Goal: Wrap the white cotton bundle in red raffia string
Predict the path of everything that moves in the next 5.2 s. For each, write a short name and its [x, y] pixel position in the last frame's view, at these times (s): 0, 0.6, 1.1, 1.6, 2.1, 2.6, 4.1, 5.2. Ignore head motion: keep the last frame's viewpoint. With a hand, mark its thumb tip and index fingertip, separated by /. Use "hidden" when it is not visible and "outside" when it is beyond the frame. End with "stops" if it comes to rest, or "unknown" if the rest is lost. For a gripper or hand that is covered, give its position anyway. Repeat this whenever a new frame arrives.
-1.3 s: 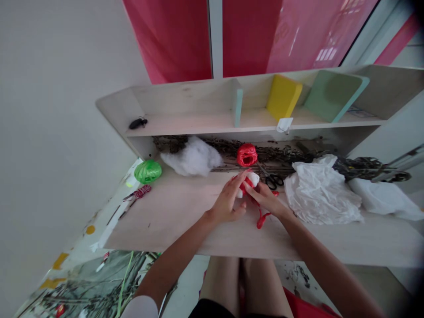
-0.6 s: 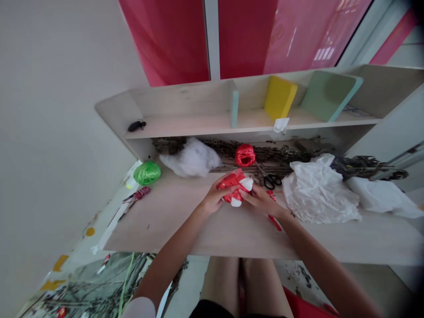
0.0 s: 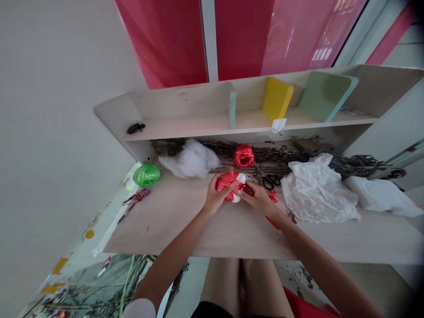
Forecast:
white cotton bundle wound with red raffia: [231, 185] [230, 187] [233, 188] [220, 179] [217, 178] [198, 171] [215, 179] [218, 179]
loose strand of red raffia: [270, 212] [268, 213] [259, 197] [251, 184] [251, 185] [255, 173] [247, 183] [253, 175]
left hand: [234, 183]/[228, 175] [219, 174]/[231, 177] [232, 184]/[232, 177] [215, 170]/[220, 167] [210, 168]/[219, 164] [188, 163]/[201, 158] [208, 169]/[223, 169] [212, 170]/[227, 169]

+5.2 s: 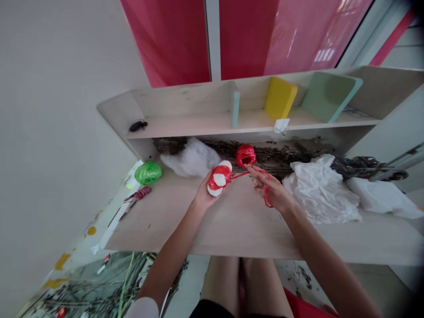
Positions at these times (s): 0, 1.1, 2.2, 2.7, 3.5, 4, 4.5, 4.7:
white cotton bundle wound with red raffia: [220, 178] [216, 177] [223, 181] [225, 182] [229, 186] [225, 183] [225, 183] [229, 187]
loose strand of red raffia: [255, 174] [247, 185] [249, 185] [248, 187] [251, 192] [252, 195] [250, 193] [254, 202]
left hand: [213, 169]/[229, 169] [209, 169]/[226, 168] [216, 171]/[221, 166] [219, 173]/[222, 168] [224, 177]/[228, 173] [220, 172]/[232, 171] [221, 173]/[228, 171] [224, 175]/[229, 173]
right hand: [258, 177]/[251, 169] [248, 186]/[245, 187] [247, 184]/[250, 192] [244, 187]/[244, 187] [246, 185]/[248, 193] [242, 191]/[249, 198] [244, 187]/[246, 195] [242, 190]/[247, 198]

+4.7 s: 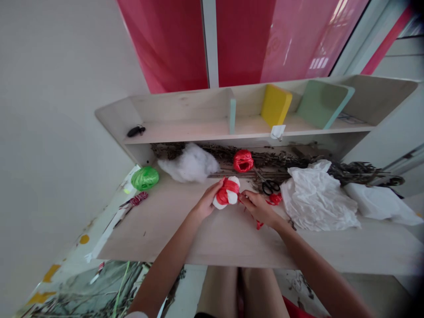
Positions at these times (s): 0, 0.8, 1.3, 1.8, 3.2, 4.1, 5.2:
white cotton bundle wound with red raffia: [227, 193] [226, 190] [221, 186] [224, 186] [230, 187] [223, 181] [227, 190]
loose strand of red raffia: [252, 208] [246, 210] [244, 209] [248, 208] [250, 206] [246, 197] [247, 210]
left hand: [222, 181]/[227, 179] [221, 178]/[225, 181] [217, 177]/[217, 177] [225, 183]/[220, 175] [239, 202]/[231, 181] [226, 187]/[216, 172] [230, 190]/[231, 180]
right hand: [240, 196]/[244, 205] [237, 196]/[242, 207] [236, 199]/[239, 208] [238, 197]/[241, 206] [246, 189]/[246, 201] [234, 200]/[243, 210] [238, 195]/[241, 207]

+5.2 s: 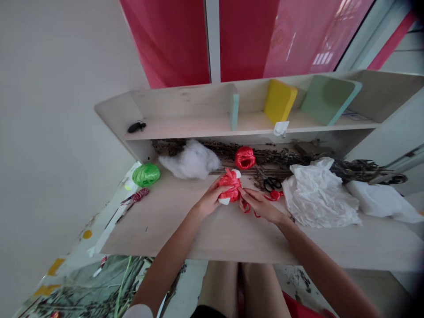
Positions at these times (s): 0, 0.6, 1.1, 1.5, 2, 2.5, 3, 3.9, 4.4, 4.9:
white cotton bundle wound with red raffia: [229, 186] [214, 178] [224, 182] [232, 187] [238, 190] [224, 180] [214, 175] [211, 174] [214, 174] [217, 176]
loose strand of red raffia: [249, 207] [243, 196] [247, 200] [248, 201] [254, 201] [244, 195] [242, 188] [243, 189] [245, 189] [246, 184]
left hand: [232, 187]/[233, 177] [208, 174]/[218, 167] [224, 182]/[225, 171] [235, 191]/[233, 173] [231, 186]/[228, 169] [219, 174]/[223, 170] [208, 169]/[220, 168] [204, 168]/[214, 166] [207, 169]/[219, 168] [210, 172]/[220, 169]
right hand: [240, 191]/[243, 204] [241, 196]/[240, 204] [242, 190]/[243, 202] [242, 189]/[242, 201] [242, 188]/[249, 202] [238, 195]/[239, 199] [245, 185]/[247, 196] [243, 189]/[247, 193] [250, 183]/[254, 199] [252, 180]/[256, 191]

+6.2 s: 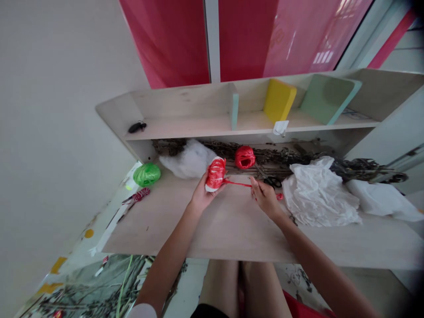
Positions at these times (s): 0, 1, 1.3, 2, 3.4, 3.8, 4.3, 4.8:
white cotton bundle wound with red raffia: [215, 174] [213, 173] [214, 173] [230, 181] [227, 180] [224, 178] [218, 174] [228, 181]
loose strand of red raffia: [246, 185] [244, 183] [244, 181] [251, 188] [248, 193] [246, 192] [244, 190] [253, 203]
left hand: [208, 169]/[217, 167] [206, 168]/[217, 166] [208, 168]/[216, 166] [225, 175]/[233, 175] [223, 174]/[227, 176] [220, 172]/[224, 171] [212, 168]/[216, 169] [228, 177]/[225, 176]
right hand: [252, 181]/[255, 196] [249, 182]/[248, 193] [246, 186]/[245, 187] [242, 188]/[243, 193] [242, 194]/[246, 201] [246, 193]/[251, 202] [245, 191]/[248, 199] [242, 189]/[247, 200]

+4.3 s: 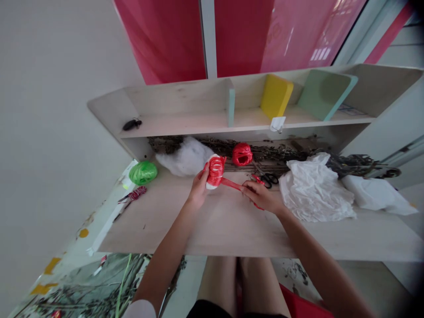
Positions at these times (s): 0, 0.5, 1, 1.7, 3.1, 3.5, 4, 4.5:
white cotton bundle wound with red raffia: [215, 171] [225, 178] [231, 180] [233, 183] [232, 181] [233, 182] [232, 182] [225, 178]
loose strand of red raffia: [241, 187] [250, 200] [251, 199] [249, 197] [248, 188] [249, 189] [248, 188] [248, 181]
left hand: [209, 166]/[213, 166] [225, 175]/[222, 174] [218, 174]/[221, 179] [234, 187]/[230, 175] [236, 189]/[228, 171] [240, 199]/[229, 176] [237, 188]/[230, 178] [218, 173]/[226, 178]
right hand: [242, 188]/[245, 196] [239, 186]/[244, 197] [243, 181]/[245, 192] [247, 178]/[245, 193] [238, 187]/[242, 186] [238, 189]/[241, 186] [235, 190]/[241, 190] [246, 179]/[244, 186]

